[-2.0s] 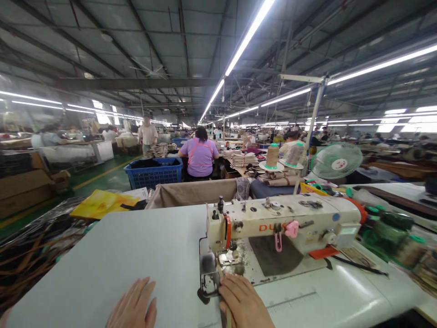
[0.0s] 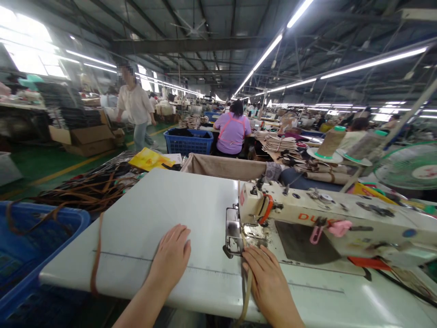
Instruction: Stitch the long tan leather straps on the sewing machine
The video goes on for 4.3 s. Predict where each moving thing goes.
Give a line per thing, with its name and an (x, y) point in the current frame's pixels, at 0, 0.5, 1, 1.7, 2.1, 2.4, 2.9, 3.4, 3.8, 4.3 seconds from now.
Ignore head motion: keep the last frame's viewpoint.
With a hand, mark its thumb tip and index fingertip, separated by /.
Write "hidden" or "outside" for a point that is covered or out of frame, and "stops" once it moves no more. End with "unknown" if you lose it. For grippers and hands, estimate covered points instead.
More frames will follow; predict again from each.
long tan leather strap: (247, 290) (247, 285) (247, 279) (183, 242) (195, 274) (232, 307) (247, 297) (247, 293) stops
left hand: (186, 240)/(190, 231) (109, 239)/(102, 229) (112, 230)/(115, 232) (184, 261)/(189, 236) outside/(247, 318) (200, 290)/(212, 280) (184, 244)/(191, 237) (185, 237)/(187, 232) stops

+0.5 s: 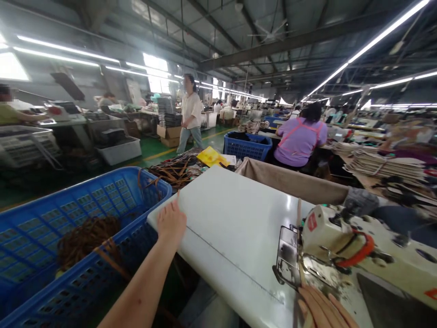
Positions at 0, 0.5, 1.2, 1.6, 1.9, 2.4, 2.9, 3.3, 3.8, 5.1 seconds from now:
long tan leather strap: outside (307, 325) (238, 241) (250, 278) outside outside outside outside outside outside
left hand: (182, 213)/(178, 203) (186, 207)/(186, 209) (238, 260)/(244, 239) outside (252, 298)/(264, 296) (233, 243)/(240, 240) (235, 237)/(237, 233) (234, 238)/(237, 233) (234, 237)/(236, 233) (164, 233)/(170, 229)

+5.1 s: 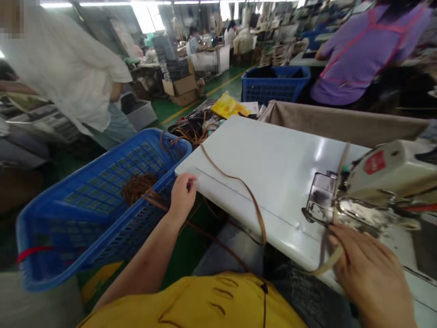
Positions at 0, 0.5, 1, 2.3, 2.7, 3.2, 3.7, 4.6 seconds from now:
long tan leather strap: (328, 262) (329, 262) (331, 260) (331, 265) (331, 264) (334, 262) (339, 265) (333, 262)
long tan leather strap: (198, 230) (219, 240) (219, 212) (230, 255) (251, 271) (239, 258) stops
left hand: (193, 184)/(197, 181) (221, 240)/(218, 241) (188, 186)/(187, 188) (206, 236)/(211, 235) (247, 256)/(244, 262) (236, 234)/(227, 234) (219, 196)/(215, 202) (176, 164)/(169, 161)

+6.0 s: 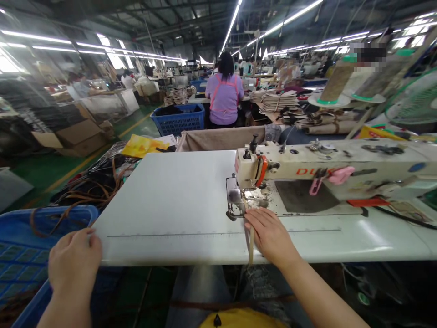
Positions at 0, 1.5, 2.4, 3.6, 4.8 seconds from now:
left hand: (106, 234)/(108, 227) (167, 210)/(167, 211) stops

